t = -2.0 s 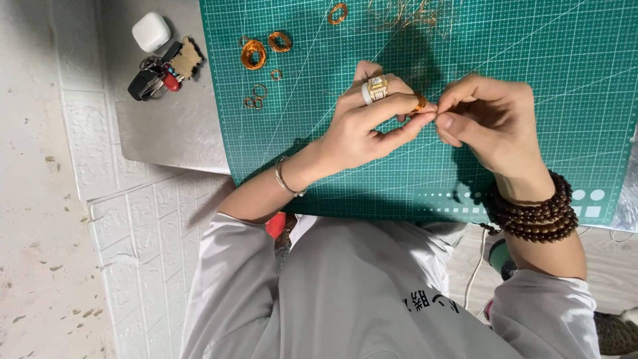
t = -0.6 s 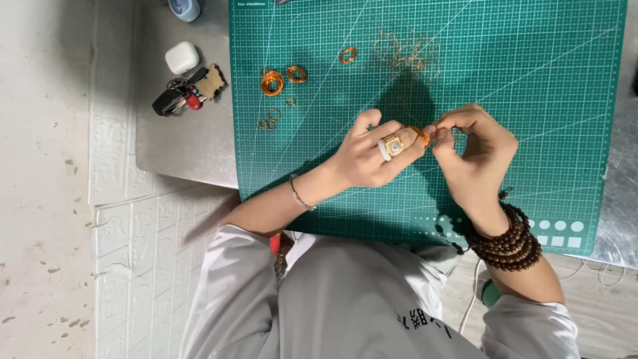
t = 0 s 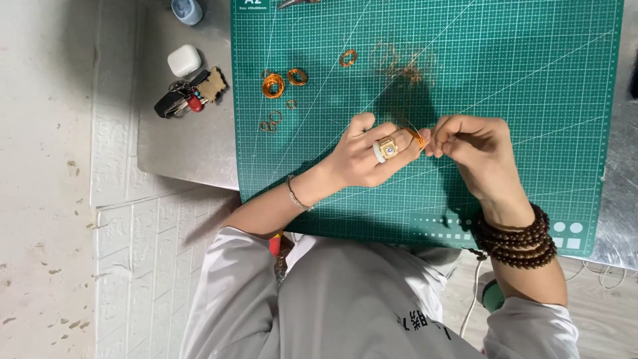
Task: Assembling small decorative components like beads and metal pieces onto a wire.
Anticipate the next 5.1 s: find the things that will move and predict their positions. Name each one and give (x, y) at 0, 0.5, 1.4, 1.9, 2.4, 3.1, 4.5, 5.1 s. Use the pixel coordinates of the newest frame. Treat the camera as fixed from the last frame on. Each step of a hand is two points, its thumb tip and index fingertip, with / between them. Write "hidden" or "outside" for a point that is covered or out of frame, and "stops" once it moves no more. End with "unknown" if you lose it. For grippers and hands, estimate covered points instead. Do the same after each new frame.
thin copper wire coil: (418, 138) (391, 118) (407, 128) (415, 123) (418, 129) (419, 119) (397, 103) (403, 111)
left hand: (423, 142)/(419, 148) (400, 111)/(385, 129) (415, 127)/(412, 130) (415, 131)/(415, 131) (410, 132)/(413, 137) (410, 127)/(414, 129) (397, 112)/(401, 113) (401, 120)/(402, 123)
right hand: (444, 144)/(441, 155) (453, 144)/(446, 149) (427, 129)/(423, 133) (428, 132)/(429, 133) (427, 144)/(426, 146) (435, 136)/(430, 138) (417, 116)/(415, 119) (445, 118)/(444, 123)

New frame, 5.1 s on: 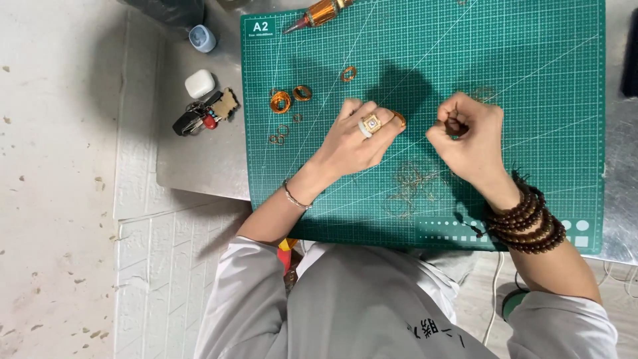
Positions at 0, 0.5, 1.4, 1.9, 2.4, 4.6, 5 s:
thin copper wire coil: (401, 119) (375, 92) (404, 112) (393, 102) (380, 87) stops
left hand: (399, 126)/(400, 130) (373, 91)/(373, 95) (401, 118)/(404, 118) (395, 110)/(407, 105) (382, 96)/(392, 85) (376, 96)/(393, 85) (362, 88)/(392, 78)
right hand: (441, 124)/(440, 128) (472, 108)/(475, 111) (420, 118)/(406, 120) (421, 119)/(408, 125) (476, 93)/(460, 92) (548, 105)/(585, 48) (575, 106)/(582, 80)

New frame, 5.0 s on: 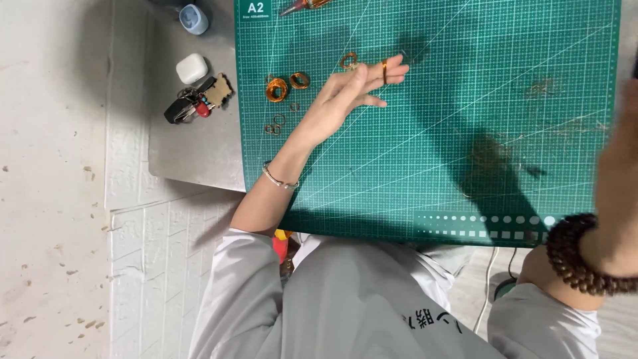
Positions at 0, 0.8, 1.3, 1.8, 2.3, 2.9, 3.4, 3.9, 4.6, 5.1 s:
thin copper wire coil: (385, 72) (385, 93) (337, 50) (354, 54) (380, 81) (348, 52) (366, 60) (390, 87) (371, 65) (361, 58)
left hand: (367, 71)/(399, 60) (378, 77)/(399, 98) (330, 40)/(354, 49) (357, 56)/(369, 51) (376, 80)/(394, 77) (348, 55)/(359, 45) (369, 66)/(380, 55) (388, 86)/(403, 81) (368, 66)/(380, 58) (357, 58)/(372, 55)
right hand: (593, 92)/(603, 64) (445, 92)/(436, 99) (628, 25)/(611, 30) (610, 46)/outside (429, 90)/(418, 96) unknown

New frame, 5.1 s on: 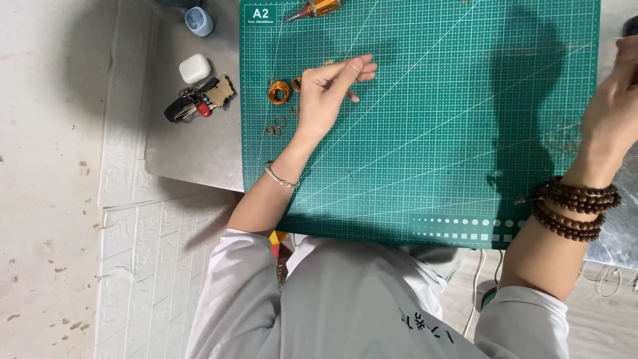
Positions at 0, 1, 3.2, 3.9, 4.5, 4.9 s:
thin copper wire coil: (360, 67) (390, 99) (359, 73) (387, 95) (379, 80) (378, 83)
left hand: (357, 65)/(371, 63) (390, 99)/(402, 98) (359, 66)/(372, 64) (380, 86)/(396, 87) (370, 75)/(387, 64) (378, 84)/(386, 64)
right hand: (628, 51)/(614, 50) (408, 119)/(401, 75) (584, 59)/(605, 38) (407, 106)/(397, 103) (402, 106)/(394, 105) (390, 117)/(389, 113)

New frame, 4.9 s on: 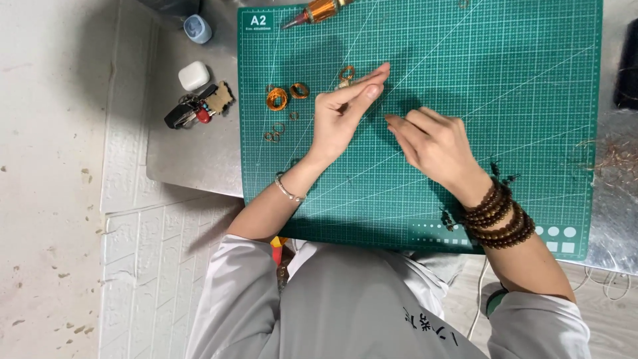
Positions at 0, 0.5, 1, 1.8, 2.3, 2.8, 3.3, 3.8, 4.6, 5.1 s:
thin copper wire coil: (376, 92) (383, 99) (394, 111) (411, 132) (408, 127) (386, 94) (399, 108) (388, 101) (389, 110) (371, 88)
left hand: (376, 93)/(384, 72) (386, 100)/(392, 84) (395, 111)/(408, 104) (407, 141)/(422, 147) (405, 130)/(420, 137) (380, 92)/(392, 80) (395, 113)/(408, 109) (381, 96)/(400, 97) (384, 101)/(403, 102) (359, 82)/(374, 72)
right hand: (388, 125)/(388, 121) (392, 134)/(389, 133) (393, 140)/(384, 141) (423, 121)/(412, 124) (422, 112)/(410, 115) (399, 122)/(394, 120) (409, 125)/(401, 126) (410, 118)/(403, 110) (417, 131)/(394, 120) (407, 130)/(389, 122)

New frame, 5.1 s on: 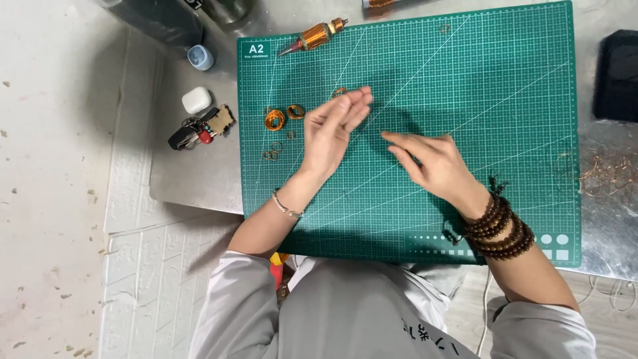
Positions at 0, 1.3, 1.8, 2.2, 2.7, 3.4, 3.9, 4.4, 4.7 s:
thin copper wire coil: (359, 108) (398, 135) (398, 147) (366, 113) (392, 131) (382, 130) (390, 124) (392, 136) (384, 127)
left hand: (348, 103)/(361, 93) (391, 139)/(400, 135) (394, 153)/(407, 154) (362, 111)/(377, 101) (387, 136)/(399, 134) (375, 128)/(393, 125) (387, 128)/(396, 120) (387, 140)/(395, 144) (383, 127)/(403, 121)
right hand: (395, 146)/(377, 138) (412, 138)/(404, 137) (410, 131)/(403, 133) (385, 138)/(378, 140) (405, 131)/(399, 134) (399, 131)/(391, 136) (396, 134)/(389, 137) (406, 128)/(399, 133) (404, 128)/(398, 133)

